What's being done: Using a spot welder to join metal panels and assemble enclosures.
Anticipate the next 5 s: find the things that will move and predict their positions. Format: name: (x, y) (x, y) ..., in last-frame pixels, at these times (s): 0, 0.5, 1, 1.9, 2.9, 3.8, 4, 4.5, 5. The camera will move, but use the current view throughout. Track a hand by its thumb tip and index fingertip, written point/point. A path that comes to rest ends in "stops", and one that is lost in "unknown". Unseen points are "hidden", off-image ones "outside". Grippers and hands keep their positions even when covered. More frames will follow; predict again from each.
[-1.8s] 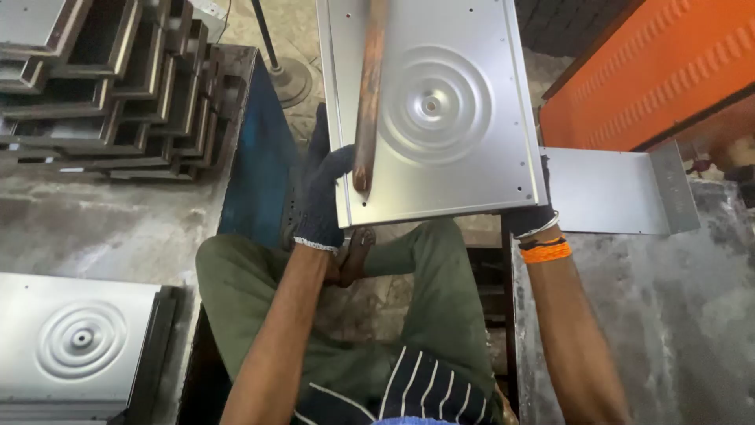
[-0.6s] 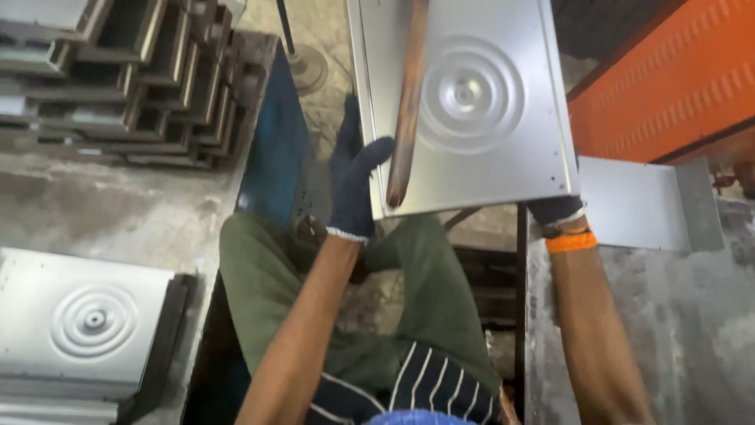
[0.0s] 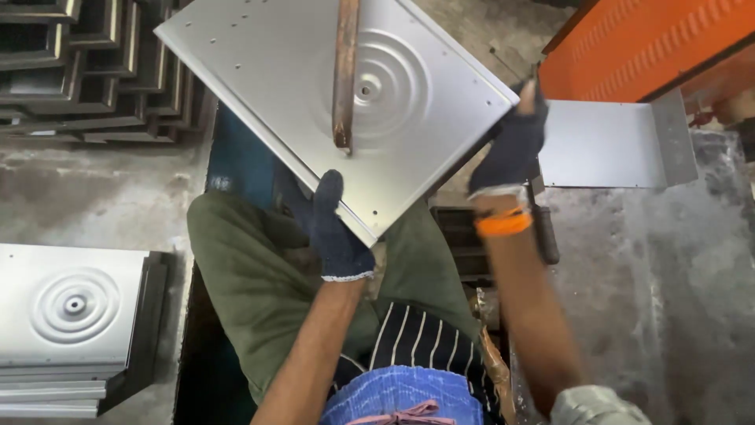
welded sheet-metal enclosure with embossed rings: (340, 85) (333, 79) (341, 100) (460, 89) (466, 80) (502, 66) (473, 66) (433, 74) (368, 70)
left hand: (334, 180)/(287, 149) (361, 194)/(359, 177) (173, 129)/(166, 110) (314, 129)/(302, 87) (334, 136)/(313, 99) (422, 187)/(341, 93) (380, 188)/(365, 160) (339, 187)/(292, 135) (287, 180)/(202, 101)
right hand: (534, 86)/(517, 89) (424, 147)/(423, 132) (457, 151)/(443, 132) (594, 126)/(586, 127) (600, 100)/(588, 97) (639, 85)/(624, 55) (611, 82)/(606, 86) (568, 81)/(553, 80) (511, 92)/(497, 88)

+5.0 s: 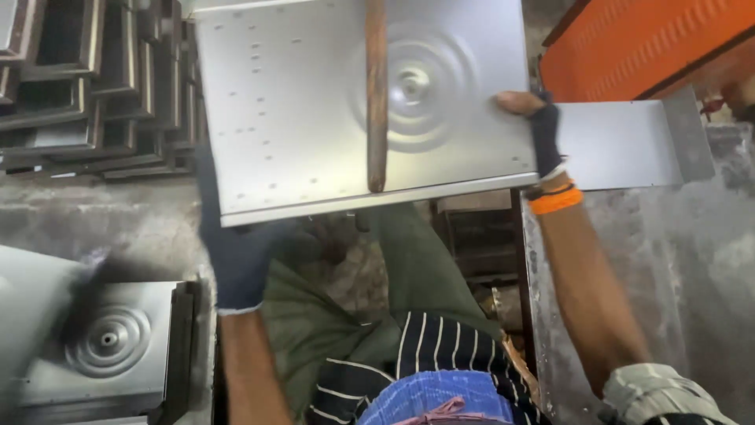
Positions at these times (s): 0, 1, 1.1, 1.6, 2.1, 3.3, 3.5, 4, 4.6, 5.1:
welded sheet-metal enclosure with embossed rings: (366, 97) (263, 110) (256, 113) (256, 117) (412, 130) (419, 171) (414, 174) (417, 173) (418, 161) (413, 148)
left hand: (298, 212)/(211, 146) (128, 193)/(105, 161) (64, 241)/(90, 173) (81, 229)/(87, 183) (274, 195)/(287, 186) (321, 115)/(329, 132) (323, 119)/(331, 130) (324, 117)/(331, 134) (323, 96)/(332, 114) (316, 78)/(328, 96)
right hand: (509, 101)/(495, 97) (408, 106)/(394, 86) (398, 104)/(385, 90) (389, 116)/(383, 91) (520, 153)/(504, 148) (399, 122)/(432, 147) (398, 125)/(430, 150) (398, 122)/(434, 145) (398, 112)/(432, 136) (396, 108)/(429, 131)

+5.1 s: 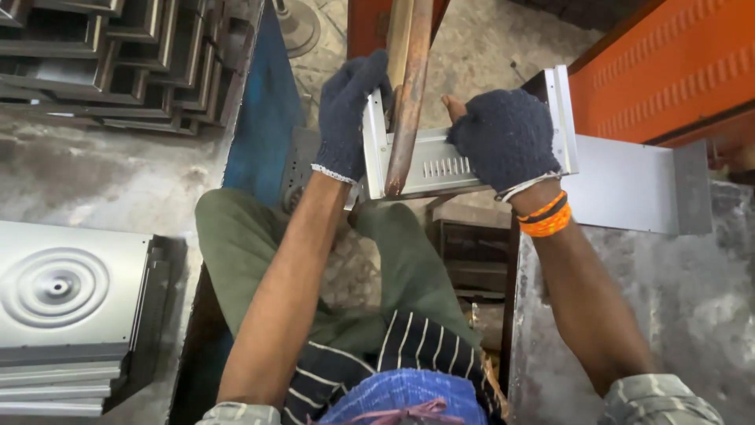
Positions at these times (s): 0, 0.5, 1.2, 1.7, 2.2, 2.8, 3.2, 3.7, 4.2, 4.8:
welded sheet-metal enclosure with embossed rings: (454, 151) (463, 170) (441, 240) (407, 253) (330, 249) (319, 157) (322, 140) (321, 148) (325, 138) (328, 136)
left hand: (375, 63)/(382, 83) (385, 82)/(388, 100) (338, 164)/(354, 162) (239, 222)/(256, 232) (345, 195)/(328, 238) (358, 119)/(310, 158) (364, 100)/(315, 136) (366, 99)/(323, 136) (371, 89)/(331, 122) (372, 88)/(329, 121)
right hand: (446, 108)/(471, 138) (454, 117)/(475, 152) (440, 187)/(467, 223) (646, 227)/(574, 218) (495, 213)/(482, 191) (436, 128)/(424, 135) (435, 113)/(423, 137) (439, 115)/(424, 133) (446, 113)/(442, 134) (445, 109)/(443, 140)

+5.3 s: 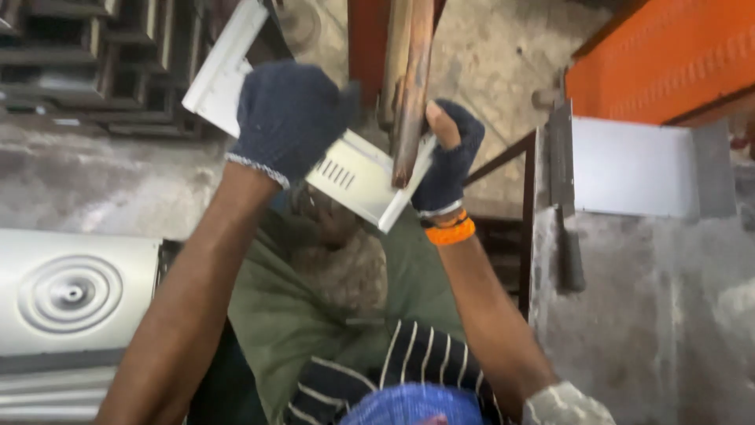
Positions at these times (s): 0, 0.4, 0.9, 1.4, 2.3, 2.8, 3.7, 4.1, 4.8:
welded sheet-metal enclosure with embossed rings: (316, 139) (325, 111) (337, 110) (327, 118) (409, 286) (682, 297) (712, 312) stops
left hand: (361, 79)/(320, 106) (368, 63)/(328, 97) (384, 60)/(341, 105) (382, 73)/(345, 103) (473, 251)/(434, 285) outside (556, 278)/(559, 250) (324, 193)/(320, 184) (159, 298)/(154, 312)
right hand: (435, 104)/(430, 126) (450, 85)/(433, 106) (464, 87)/(444, 118) (452, 109)/(438, 139) (554, 190)/(525, 241) outside (585, 233)/(601, 228) (351, 233)/(352, 223) (254, 286)/(255, 275)

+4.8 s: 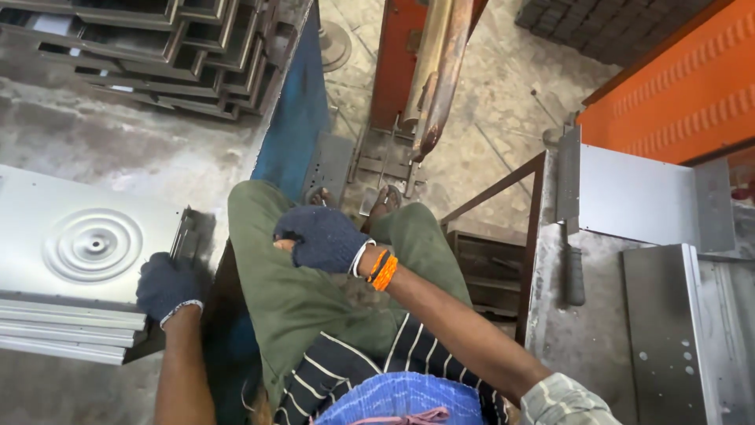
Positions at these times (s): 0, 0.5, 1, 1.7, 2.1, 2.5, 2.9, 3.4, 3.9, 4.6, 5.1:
metal base panel with embossed rings: (71, 240) (71, 240) (48, 230) (138, 254) (336, 96) (712, 142) (503, 104) (472, 91) (463, 85) (452, 98) (452, 99)
narrow flanged metal side panel: outside outside outside outside outside outside outside outside outside outside (36, 71)
left hand: (179, 259)/(173, 271) (196, 257)/(189, 266) (167, 282)/(143, 308) (50, 229)/(67, 223) (269, 214)/(272, 203) (567, 277)/(561, 243) (457, 216)/(454, 208) (376, 184)/(382, 167) outside outside (121, 159)/(99, 135)
right hand: (281, 248)/(283, 238) (249, 261)/(252, 251) (230, 272)/(233, 258) (199, 283)/(156, 250) (396, 199)/(385, 176) (667, 287)/(625, 215) (519, 222)/(515, 190) (421, 206)/(418, 209) (406, 205)/(399, 203) (422, 211)/(406, 211) (434, 210)/(416, 202)

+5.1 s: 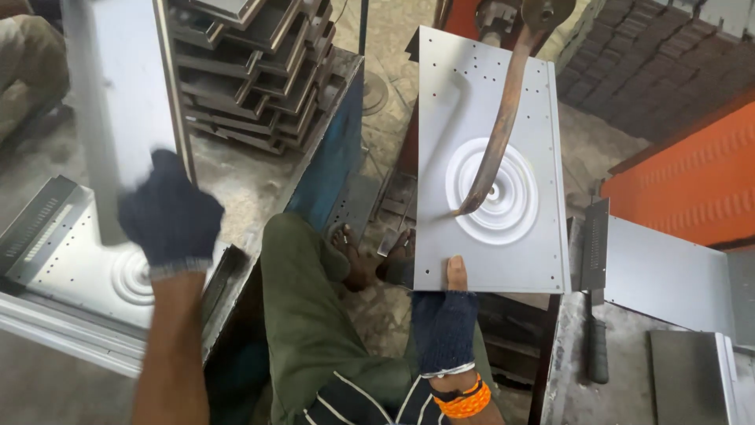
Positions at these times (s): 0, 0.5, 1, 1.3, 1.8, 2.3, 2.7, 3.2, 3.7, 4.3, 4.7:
metal base panel with embossed rings: (488, 165) (487, 164) (485, 165) (489, 163) (488, 163) (481, 161) (473, 170) (477, 162) (476, 156) (480, 146) (482, 159)
narrow flanged metal side panel: (130, 112) (277, 236) (301, 251) (291, 266) (317, 217) (297, 210) (369, 192) (379, 173) (386, 158) (413, 144) (403, 145)
left hand: (183, 189)/(169, 168) (284, 300)/(275, 281) (298, 274)/(278, 273) (262, 314)/(244, 309) (298, 273)/(311, 247) (315, 258)/(350, 249) (360, 240)/(393, 247) (365, 230)/(374, 217) (379, 212)/(408, 212) (430, 222)/(408, 165) (424, 210)/(420, 158)
right hand: (462, 262)/(444, 252) (465, 259)/(450, 246) (465, 263)/(449, 252) (463, 261)/(450, 248) (467, 258)/(454, 245) (470, 258)/(459, 241) (459, 262)/(452, 252) (463, 261)/(450, 254) (439, 271)/(445, 251) (465, 272)/(473, 254) (563, 263)/(561, 246)

